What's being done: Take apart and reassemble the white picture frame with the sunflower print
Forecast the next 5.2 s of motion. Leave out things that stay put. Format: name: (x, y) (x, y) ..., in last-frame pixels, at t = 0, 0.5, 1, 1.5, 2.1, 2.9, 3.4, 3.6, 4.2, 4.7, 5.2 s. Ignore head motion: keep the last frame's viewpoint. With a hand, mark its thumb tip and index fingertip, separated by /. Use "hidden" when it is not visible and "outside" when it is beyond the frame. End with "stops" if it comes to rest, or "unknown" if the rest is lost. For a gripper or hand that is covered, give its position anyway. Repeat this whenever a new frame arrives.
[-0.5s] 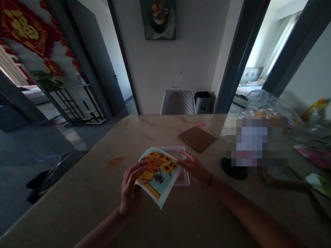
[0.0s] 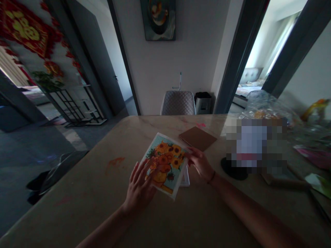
sunflower print: (164, 163) (166, 160) (164, 156) (160, 154) (161, 167) (162, 160) (158, 159) (159, 160) (164, 158) (165, 152) (168, 159)
left hand: (155, 181)/(160, 170) (143, 169)/(145, 161) (154, 172)/(153, 180) (148, 166)/(151, 174) (142, 170)/(145, 165) (147, 171)/(149, 170) (146, 169)/(146, 162) (145, 169)/(145, 161) (145, 166)/(132, 154) (146, 165)/(139, 159) (147, 169)/(149, 172)
right hand: (185, 153)/(184, 150) (189, 149)/(187, 146) (187, 150)/(186, 147) (191, 145)/(188, 147) (186, 148)/(185, 150) (181, 156)/(182, 154) (182, 155)/(181, 147) (179, 161)/(178, 155) (185, 151)/(185, 148) (182, 155)/(181, 151) (185, 153)/(187, 146)

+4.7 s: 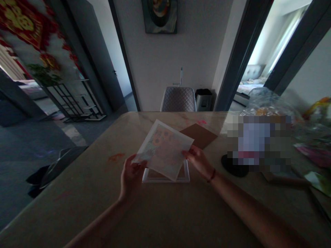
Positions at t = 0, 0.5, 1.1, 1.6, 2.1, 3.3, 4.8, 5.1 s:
sunflower print: (165, 149) (168, 156) (168, 162) (172, 162) (172, 162) (173, 164) stops
brown backing board with stand: (199, 136) (199, 136) (199, 136) (199, 136) (199, 136) (200, 133) (187, 136) (186, 134)
left hand: (146, 161)/(139, 155) (147, 165)/(149, 168) (150, 166)/(150, 175) (153, 171)/(152, 176) (153, 171)/(156, 168) stops
right hand: (182, 152)/(181, 148) (186, 150)/(187, 142) (185, 154)/(183, 147) (189, 152)/(185, 146) (190, 151)/(189, 143) (198, 150)/(197, 142) (203, 140)/(199, 136) (205, 137)/(201, 133)

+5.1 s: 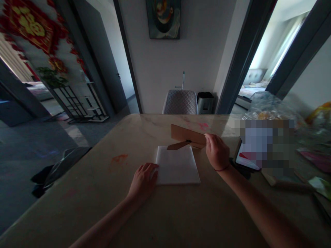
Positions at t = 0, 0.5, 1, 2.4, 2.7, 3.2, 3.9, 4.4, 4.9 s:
brown backing board with stand: (189, 136) (182, 132) (169, 142) (174, 148) (178, 137) (172, 153) (176, 160) (182, 157) (181, 163)
left hand: (156, 171)/(159, 168) (156, 169)/(157, 164) (157, 170)/(156, 166) (146, 170)/(146, 164) (154, 173)/(154, 163) (147, 164)/(146, 156) (149, 168)/(153, 164) (154, 170)/(157, 165) (157, 176)/(161, 166)
right hand: (207, 139)/(204, 135) (212, 137)/(208, 135) (195, 144)/(193, 146) (187, 152)/(183, 140) (186, 148)/(191, 137) (184, 149)/(180, 146) (189, 150)/(186, 154) (192, 153)/(190, 148) (190, 153)/(186, 151)

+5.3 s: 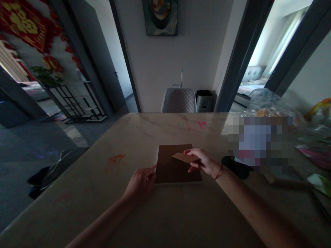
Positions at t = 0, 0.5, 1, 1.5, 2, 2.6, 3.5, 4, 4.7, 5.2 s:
white picture frame: (178, 164) (178, 164) (178, 164) (178, 164) (178, 164) (178, 165) (175, 161) (171, 153) stops
brown backing board with stand: (178, 163) (178, 163) (178, 164) (178, 164) (178, 164) (178, 164) (175, 161) (171, 153) stops
left hand: (154, 176)/(159, 165) (155, 174)/(160, 166) (156, 175)/(160, 166) (164, 180)/(162, 164) (167, 185)/(163, 165) (166, 187)/(163, 167) (166, 180)/(158, 164) (161, 175)/(156, 160) (158, 170)/(158, 163) (160, 171)/(157, 159)
right hand: (189, 154)/(185, 152) (181, 161)/(179, 157) (180, 163)/(178, 160) (180, 162)/(179, 161) (183, 154)/(181, 150) (185, 158)/(182, 149) (190, 156)/(190, 150) (187, 153)/(190, 139) (189, 147)/(189, 144) (178, 161)/(185, 145)

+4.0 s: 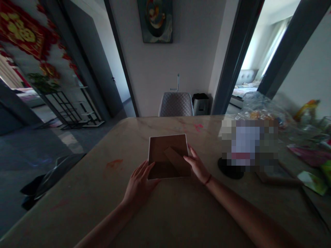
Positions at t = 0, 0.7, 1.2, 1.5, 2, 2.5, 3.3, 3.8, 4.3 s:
white picture frame: (169, 156) (171, 156) (170, 155) (170, 155) (170, 154) (170, 154) (175, 150) (172, 148) (165, 150)
brown backing board with stand: (169, 156) (171, 155) (170, 154) (170, 154) (170, 153) (170, 153) (175, 150) (171, 147) (147, 166)
left hand: (159, 179)/(154, 164) (156, 174)/(156, 167) (158, 174)/(155, 163) (157, 174)/(154, 159) (144, 176)/(150, 156) (153, 174)/(152, 164) (156, 177)/(162, 170) (157, 178)/(164, 172) (151, 174)/(156, 168)
right hand: (184, 156)/(186, 142) (186, 150)/(186, 147) (176, 164)/(182, 148) (180, 170)/(182, 150) (192, 157)/(180, 147) (186, 154)/(188, 160) (181, 158)/(198, 142) (171, 170)/(176, 157) (173, 170)/(166, 158)

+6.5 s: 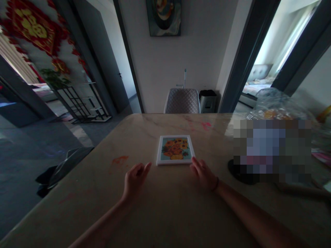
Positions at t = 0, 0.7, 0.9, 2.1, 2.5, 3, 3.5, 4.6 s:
sunflower print: (175, 149) (175, 149) (175, 149) (174, 154) (173, 151) (173, 148) (169, 149) (167, 156)
white picture frame: (175, 149) (175, 149) (175, 149) (174, 154) (173, 151) (173, 149) (169, 149) (167, 156)
left hand: (149, 164)/(142, 178) (143, 162)/(151, 176) (152, 164)/(154, 164) (160, 172)/(159, 170) (159, 171)/(146, 154) (157, 171)/(153, 163) (160, 173)/(151, 154) (154, 176)/(166, 162)
right hand: (192, 158)/(199, 175) (200, 149)/(205, 168) (202, 147)/(201, 159) (191, 157)/(192, 156) (192, 158)/(193, 155) (191, 160)/(193, 151) (185, 165)/(188, 157) (187, 183)/(177, 167)

